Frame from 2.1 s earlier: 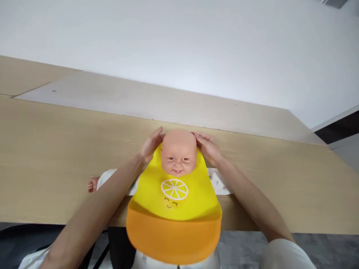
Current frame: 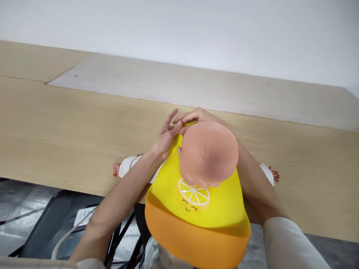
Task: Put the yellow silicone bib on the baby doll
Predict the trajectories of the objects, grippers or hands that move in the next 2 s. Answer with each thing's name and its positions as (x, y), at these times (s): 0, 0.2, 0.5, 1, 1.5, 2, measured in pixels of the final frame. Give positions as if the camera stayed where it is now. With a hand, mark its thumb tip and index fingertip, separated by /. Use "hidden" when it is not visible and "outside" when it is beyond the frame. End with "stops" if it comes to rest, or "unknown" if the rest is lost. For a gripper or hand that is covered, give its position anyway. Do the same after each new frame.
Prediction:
left hand: (185, 122)/(178, 109) (185, 122)/(176, 109) (180, 130)/(179, 110) (188, 132)/(184, 129) (188, 135)/(186, 136) (184, 133)/(185, 133)

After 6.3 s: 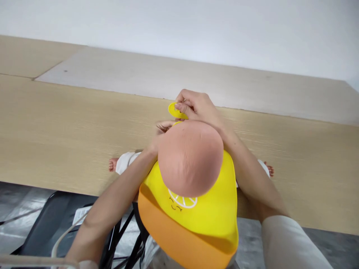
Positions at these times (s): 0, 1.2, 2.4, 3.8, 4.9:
yellow silicone bib: (187, 208) (188, 197) (187, 191) (186, 188) (186, 187)
baby doll in white pajamas: (189, 184) (189, 170) (189, 168) (189, 168) (194, 194)
right hand: (175, 104)/(178, 110) (195, 109)/(195, 114) (202, 120)/(203, 123) (204, 127)/(202, 127) (207, 126)/(204, 125)

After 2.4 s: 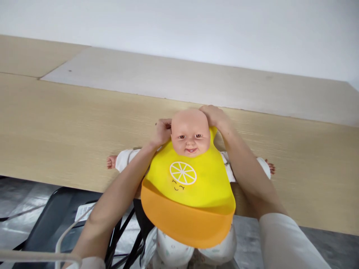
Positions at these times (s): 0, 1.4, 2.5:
baby doll in white pajamas: (188, 166) (189, 166) (193, 191)

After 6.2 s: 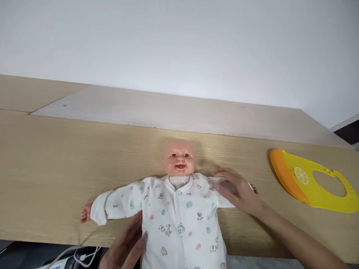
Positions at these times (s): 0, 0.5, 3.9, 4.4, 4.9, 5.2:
baby doll in white pajamas: (181, 228) (182, 230) (183, 150) stops

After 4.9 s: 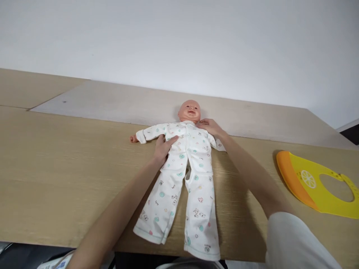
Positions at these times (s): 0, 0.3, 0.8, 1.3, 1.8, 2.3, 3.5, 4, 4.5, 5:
left hand: (179, 137)/(172, 134) (166, 165)/(167, 150) (162, 182)/(179, 172) (165, 192)/(185, 176) (182, 178)/(191, 165) (188, 173)/(189, 160) (188, 175)/(186, 163) (161, 176)/(162, 176) (152, 175)/(159, 177) (155, 170)/(157, 173)
right hand: (199, 127)/(200, 124) (208, 161)/(207, 156) (205, 178)/(201, 176) (203, 182)/(198, 183) (203, 181)/(197, 183) (204, 184)/(196, 183) unknown

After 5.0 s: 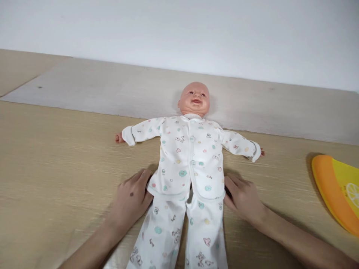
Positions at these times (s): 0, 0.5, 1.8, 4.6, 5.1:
left hand: (149, 180)/(153, 182) (146, 183)/(149, 187) (158, 193)/(161, 197) (154, 204)/(138, 235) (137, 183)/(124, 209)
right hand: (222, 185)/(225, 191) (227, 184)/(224, 188) (225, 196)/(216, 195) unknown

